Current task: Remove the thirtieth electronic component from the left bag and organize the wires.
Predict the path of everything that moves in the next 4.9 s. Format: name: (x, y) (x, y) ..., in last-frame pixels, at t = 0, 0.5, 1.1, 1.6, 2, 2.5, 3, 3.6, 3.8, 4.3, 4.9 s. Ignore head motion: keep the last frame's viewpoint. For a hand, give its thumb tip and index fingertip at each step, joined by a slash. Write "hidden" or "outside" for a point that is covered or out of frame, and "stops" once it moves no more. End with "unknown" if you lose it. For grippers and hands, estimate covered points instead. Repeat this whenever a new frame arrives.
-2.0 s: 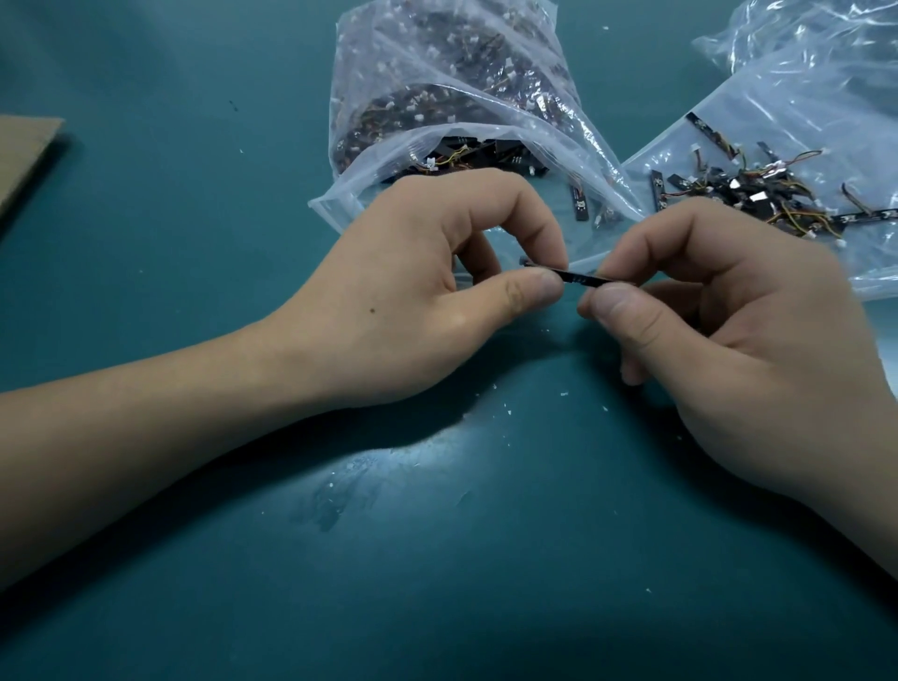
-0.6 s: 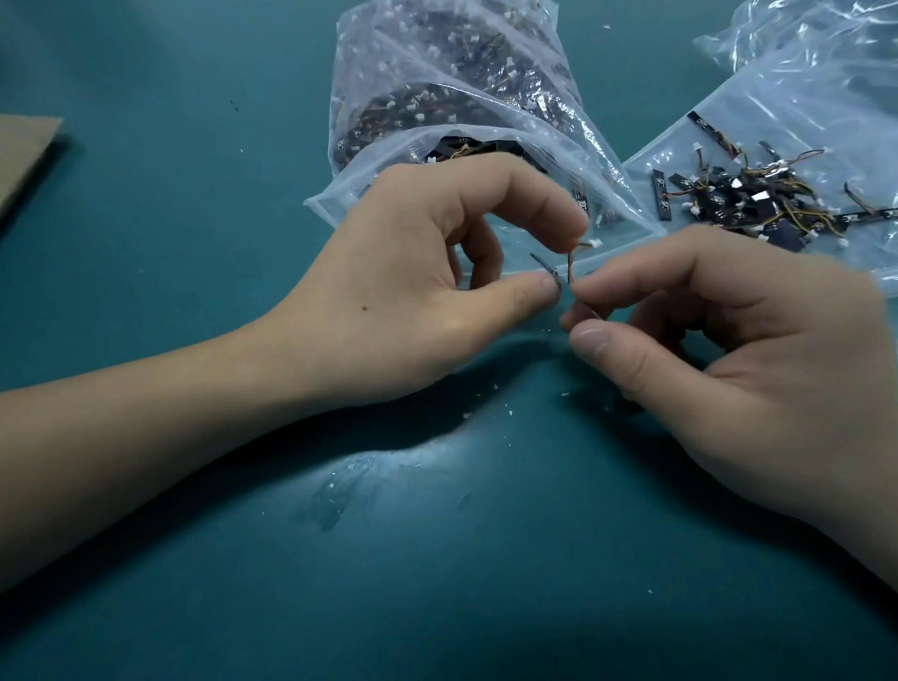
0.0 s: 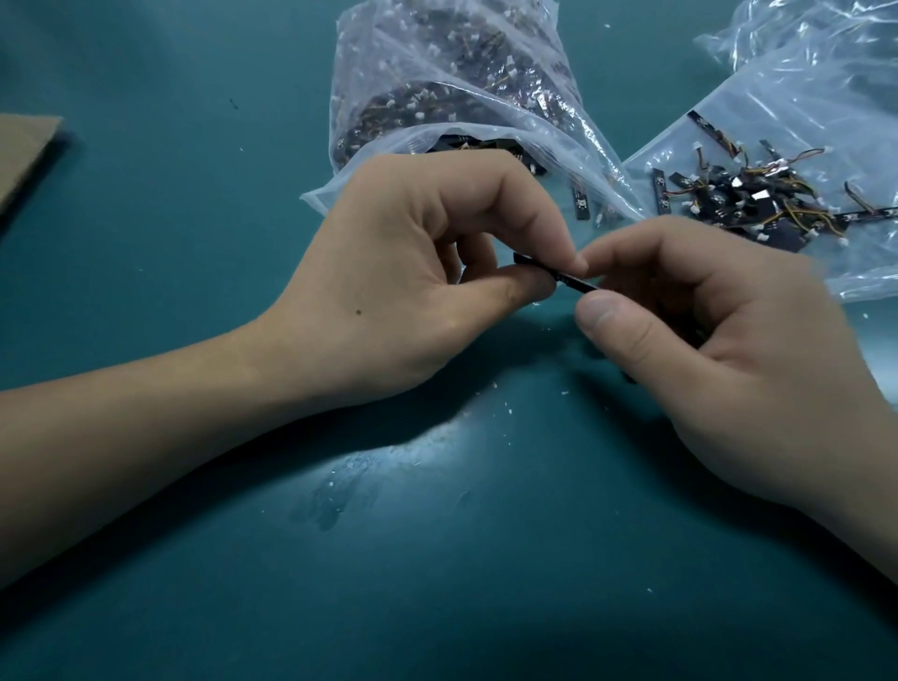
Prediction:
black circuit strip with wires: (558, 275) (573, 277) (574, 288) (569, 282) (574, 282) (581, 270) (576, 276) (583, 271) (584, 268) (592, 280) (737, 110)
left hand: (545, 284)/(552, 272) (530, 280)/(541, 279) (540, 297)/(545, 280) (538, 290)/(545, 278) (550, 280)/(549, 271) (562, 270)/(549, 262) (554, 271)/(544, 273) (562, 259)/(550, 260) (559, 248)/(546, 248) (568, 259)/(557, 264) (506, 199)/(525, 192)
right hand: (578, 305)/(568, 290) (581, 292)/(596, 293) (600, 280)/(599, 292) (608, 277)/(604, 288) (611, 280)/(609, 300) (613, 269)/(613, 288) (604, 285)/(603, 297) (604, 285)/(593, 289) (600, 294)/(586, 272) (604, 285)/(598, 293) (681, 213)/(646, 273)

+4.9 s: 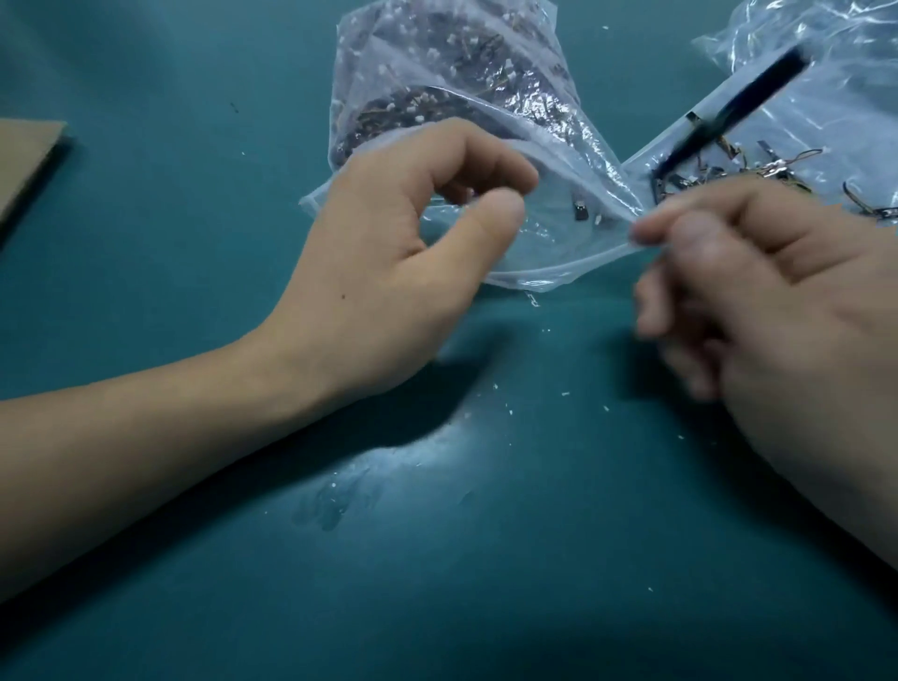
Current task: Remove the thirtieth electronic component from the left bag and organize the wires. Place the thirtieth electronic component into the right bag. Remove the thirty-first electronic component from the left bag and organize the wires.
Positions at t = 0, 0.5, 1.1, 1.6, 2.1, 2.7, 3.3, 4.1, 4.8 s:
black circuit strip with wires: hidden hidden hidden (558, 236) (569, 294) (567, 281) (572, 284) (584, 296) (579, 294)
left hand: (505, 201)/(524, 194) (528, 280)/(509, 210) (533, 281)/(523, 229) (517, 233)/(532, 226) (543, 284)/(567, 231) (543, 288)/(525, 289) (570, 289)/(572, 265) (564, 295)/(553, 289) (555, 291)/(544, 287)
right hand: (678, 214)/(644, 273) (560, 349)/(538, 356) (551, 356)/(534, 360) (623, 266)/(624, 200) (590, 283)/(572, 283) (583, 297)/(580, 290) (596, 292)/(593, 295) (584, 306)/(587, 297) (587, 303)/(580, 302)

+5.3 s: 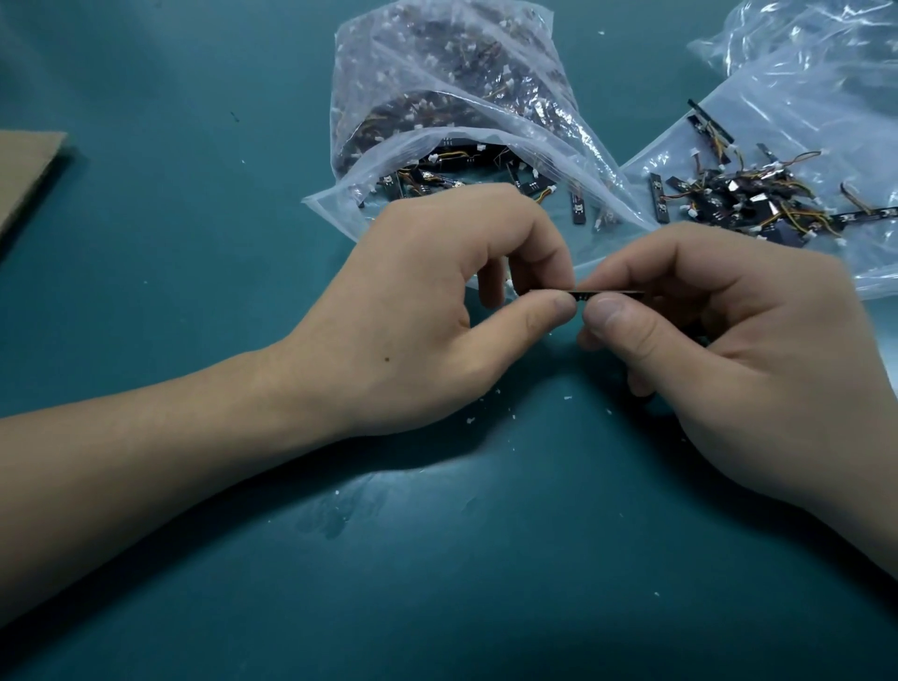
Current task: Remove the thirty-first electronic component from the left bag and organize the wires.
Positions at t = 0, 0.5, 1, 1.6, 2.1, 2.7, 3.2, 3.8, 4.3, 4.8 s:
black circuit strip with wires: (584, 295) (583, 296) (580, 303) (585, 302) (582, 312) (586, 297) (583, 309) (574, 301) (587, 326) (585, 303)
left hand: (556, 291)/(543, 290) (559, 296)/(546, 295) (562, 299)/(551, 301) (569, 302)/(553, 299) (575, 322)/(563, 313) (563, 306)/(571, 299) (558, 306)/(566, 305) (536, 270)/(572, 279) (578, 308)/(569, 340) (569, 315)/(560, 318)
right hand: (602, 299)/(588, 294) (599, 303)/(584, 307) (592, 307)/(583, 314) (595, 306)/(585, 314) (594, 317)/(586, 330) (610, 297)/(613, 300) (603, 321)/(611, 328) (578, 333)/(590, 312) (559, 349)/(543, 266) (592, 339)/(570, 250)

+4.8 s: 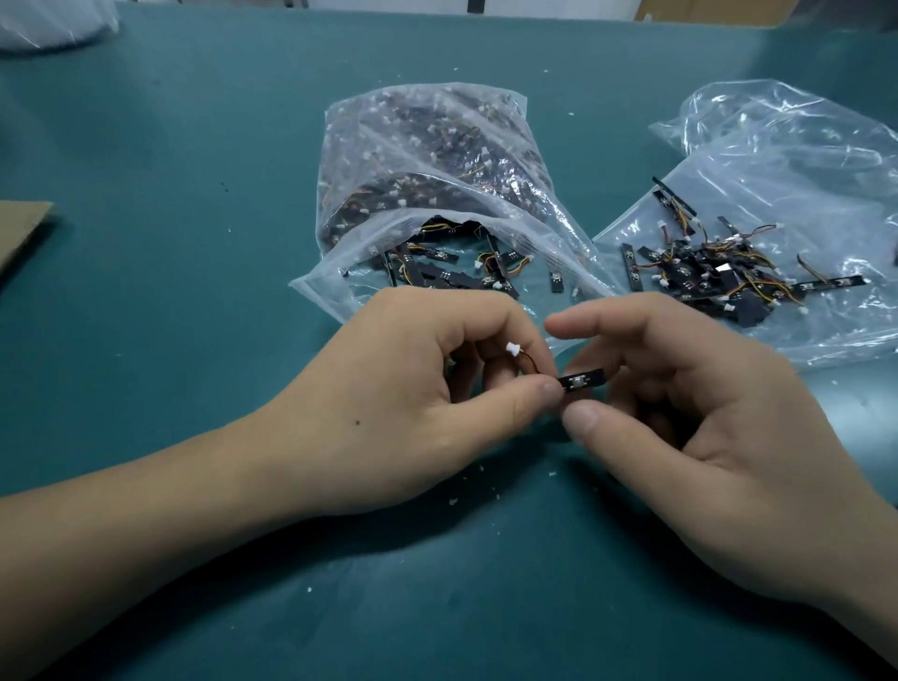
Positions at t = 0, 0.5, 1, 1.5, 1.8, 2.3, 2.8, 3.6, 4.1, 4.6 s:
black circuit strip with wires: (567, 382) (538, 434) (573, 355) (573, 370) (574, 371) (566, 364) (565, 371) (561, 370) (551, 422) (822, 302)
left hand: (551, 392)/(542, 397) (552, 428)/(544, 410) (555, 367)/(552, 371) (556, 380)/(556, 380) (557, 382)/(555, 373) (540, 374)/(553, 381) (543, 381)/(553, 389) (530, 376)/(536, 391) (529, 353)/(547, 368) (508, 361)/(520, 310)
right hand: (575, 422)/(549, 333) (527, 456)/(510, 418) (582, 367)/(597, 350) (585, 374)/(583, 386) (590, 368)/(590, 382) (586, 360)/(580, 371) (584, 369)/(582, 381) (584, 377)/(578, 389) (564, 433)/(616, 478) (542, 432)/(528, 440)

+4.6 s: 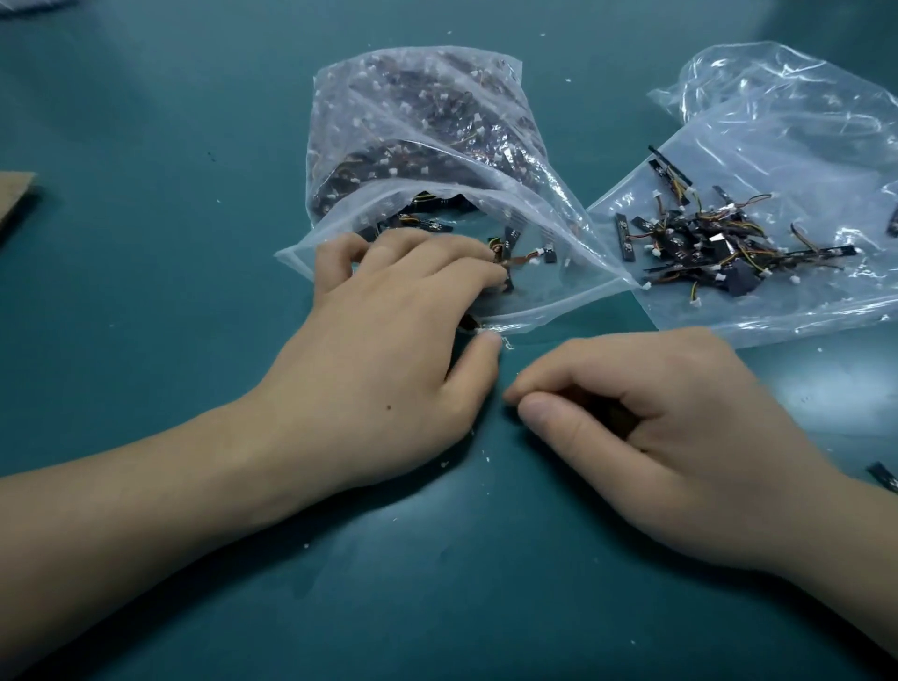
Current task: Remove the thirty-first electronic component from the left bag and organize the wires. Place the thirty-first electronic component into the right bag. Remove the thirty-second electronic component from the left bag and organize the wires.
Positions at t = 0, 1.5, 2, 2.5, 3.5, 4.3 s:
black circuit strip with wires: hidden (543, 304) (545, 320) (542, 333) (547, 334) (548, 330)
right hand: (528, 395)/(516, 404) (575, 326)/(568, 301) (585, 319)/(598, 313) (575, 322)/(559, 346) (582, 317)/(559, 348) (588, 324)/(556, 320)

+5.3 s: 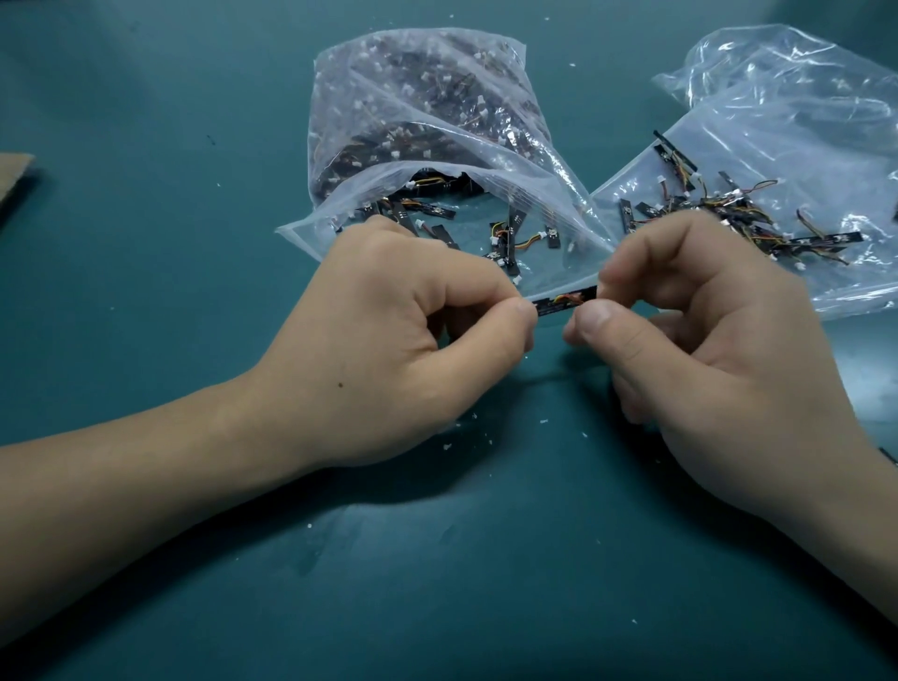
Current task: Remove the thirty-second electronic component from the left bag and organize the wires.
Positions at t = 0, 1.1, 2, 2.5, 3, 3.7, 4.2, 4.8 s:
black circuit strip with wires: (561, 300) (560, 319) (564, 341) (560, 350) (559, 347) (561, 301) (561, 289) (556, 299)
left hand: (506, 296)/(499, 347) (518, 321)/(509, 358) (534, 356)/(518, 385) (539, 370)/(524, 395) (521, 353)/(477, 389) (517, 310)/(467, 362) (521, 305)/(477, 364) (525, 312)/(466, 366)
right hand: (585, 307)/(609, 286) (591, 295)/(586, 330) (596, 316)/(589, 342) (588, 325)/(581, 351) (593, 320)/(584, 347) (594, 291)/(616, 295) (541, 350)/(549, 348) (594, 299)/(585, 248)

